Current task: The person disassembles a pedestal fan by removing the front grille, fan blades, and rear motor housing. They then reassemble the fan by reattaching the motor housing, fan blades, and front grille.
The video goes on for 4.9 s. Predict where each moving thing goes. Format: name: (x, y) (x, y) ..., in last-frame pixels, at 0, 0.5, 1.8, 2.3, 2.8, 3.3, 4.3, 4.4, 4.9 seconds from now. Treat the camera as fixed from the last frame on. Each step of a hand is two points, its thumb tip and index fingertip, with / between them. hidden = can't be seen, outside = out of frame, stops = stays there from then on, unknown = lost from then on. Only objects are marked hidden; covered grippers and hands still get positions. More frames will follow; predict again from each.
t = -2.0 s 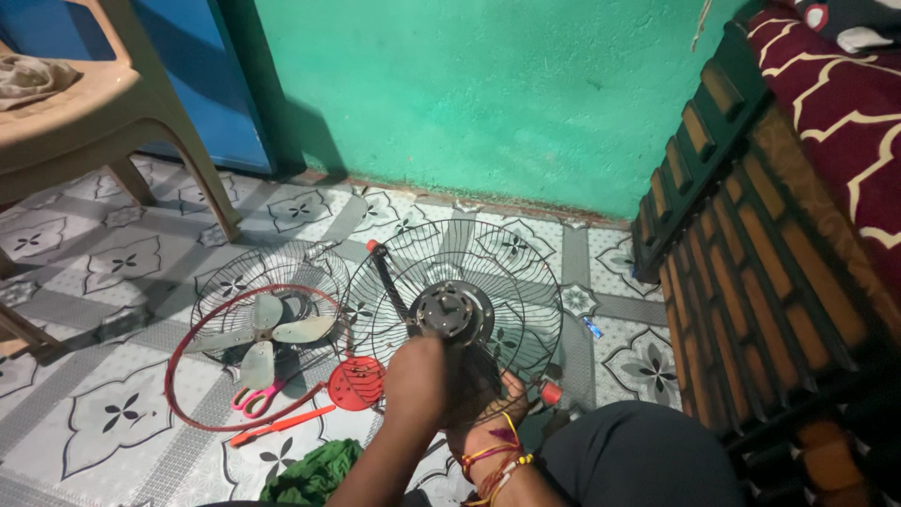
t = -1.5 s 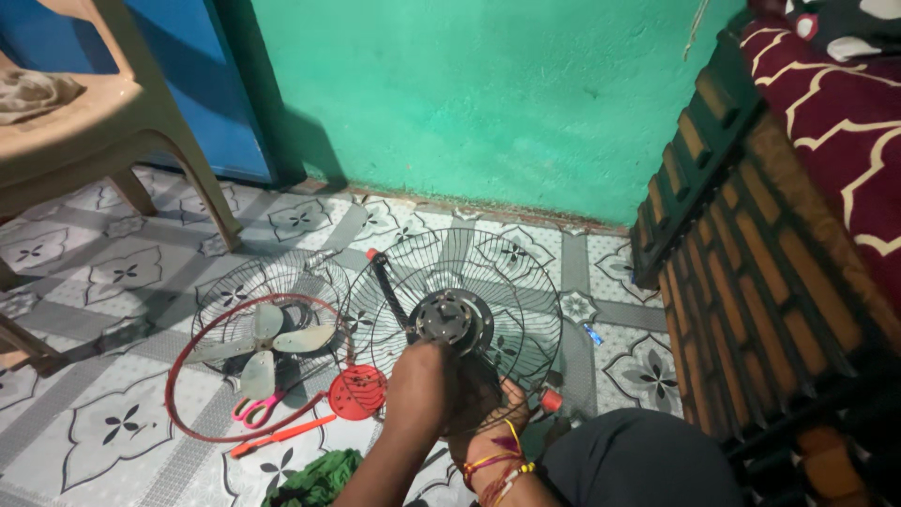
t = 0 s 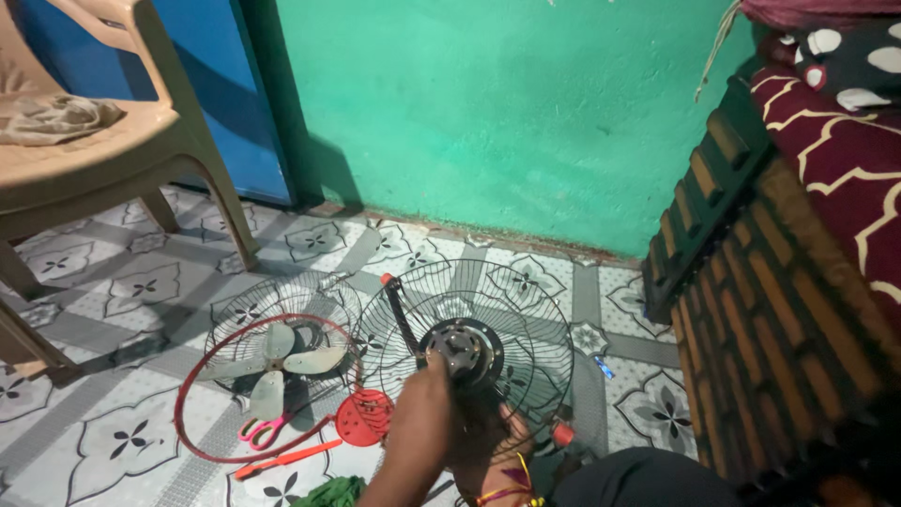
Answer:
left hand: (441, 393)/(439, 376) (433, 396)/(423, 361) (413, 376)/(406, 373) (317, 376)/(312, 374) (375, 450)/(376, 443) (379, 450)/(378, 457) (384, 459)/(387, 453) stops
right hand: (571, 396)/(552, 374) (537, 396)/(520, 379) (452, 426)/(444, 410) (446, 424)/(440, 420) (390, 448)/(392, 446) (388, 454)/(388, 450) (394, 442)/(393, 444) (394, 439)/(392, 439) (391, 448)/(388, 438)

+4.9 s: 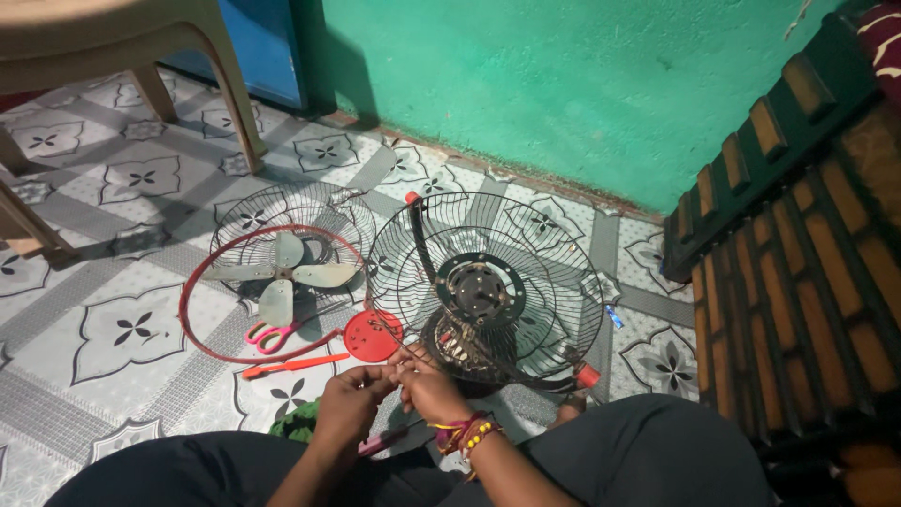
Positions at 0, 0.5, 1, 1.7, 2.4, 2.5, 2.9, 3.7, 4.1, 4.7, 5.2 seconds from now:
black fan with rear wire grille and motor: (480, 293) (480, 293) (480, 293) (480, 293) (452, 304) (455, 304) stops
left hand: (393, 377)/(396, 377) (395, 379)/(396, 378) (369, 360)/(366, 361) (405, 352)/(384, 348) (337, 296)/(338, 268) (338, 287)/(336, 260) (479, 302)/(479, 284) (480, 314)/(443, 283) (445, 303)/(435, 303) (470, 298)/(470, 262) (465, 294)/(466, 279)
right hand: (397, 370)/(394, 361) (404, 371)/(395, 361) (411, 379)/(405, 388) (626, 236)/(589, 232) (549, 273)/(511, 282) (553, 271)/(506, 283) (572, 251)/(490, 280) (549, 277)/(494, 273) (554, 267)/(496, 272) (548, 277)/(496, 274) (551, 284)/(495, 275)

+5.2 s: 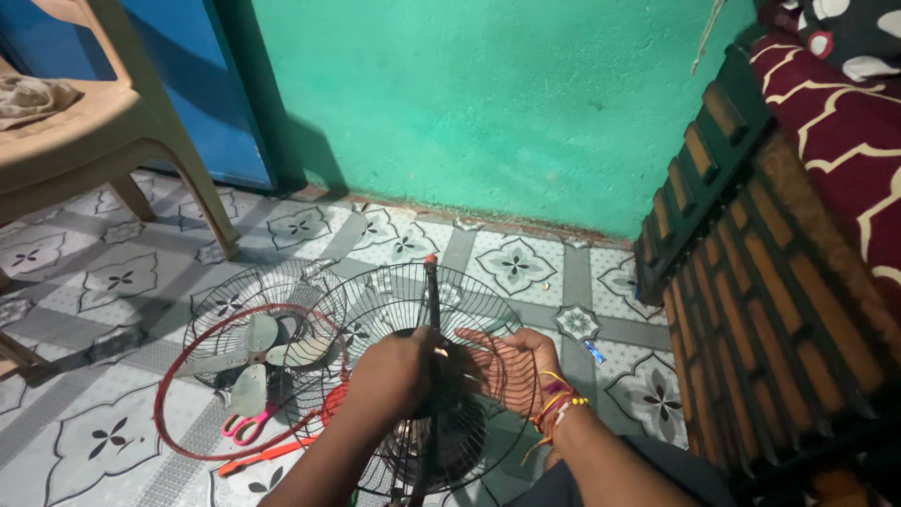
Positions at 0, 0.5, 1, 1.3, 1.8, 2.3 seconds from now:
left hand: (426, 358)/(427, 342) (446, 371)/(435, 334) (446, 350)/(433, 333) (452, 358)/(436, 337) (437, 337)/(410, 341) (421, 369)/(410, 360)
right hand: (509, 336)/(456, 334) (510, 337)/(458, 334) (508, 332)/(457, 330) (507, 321)/(455, 328) (527, 319)/(468, 336) (468, 340)/(438, 365)

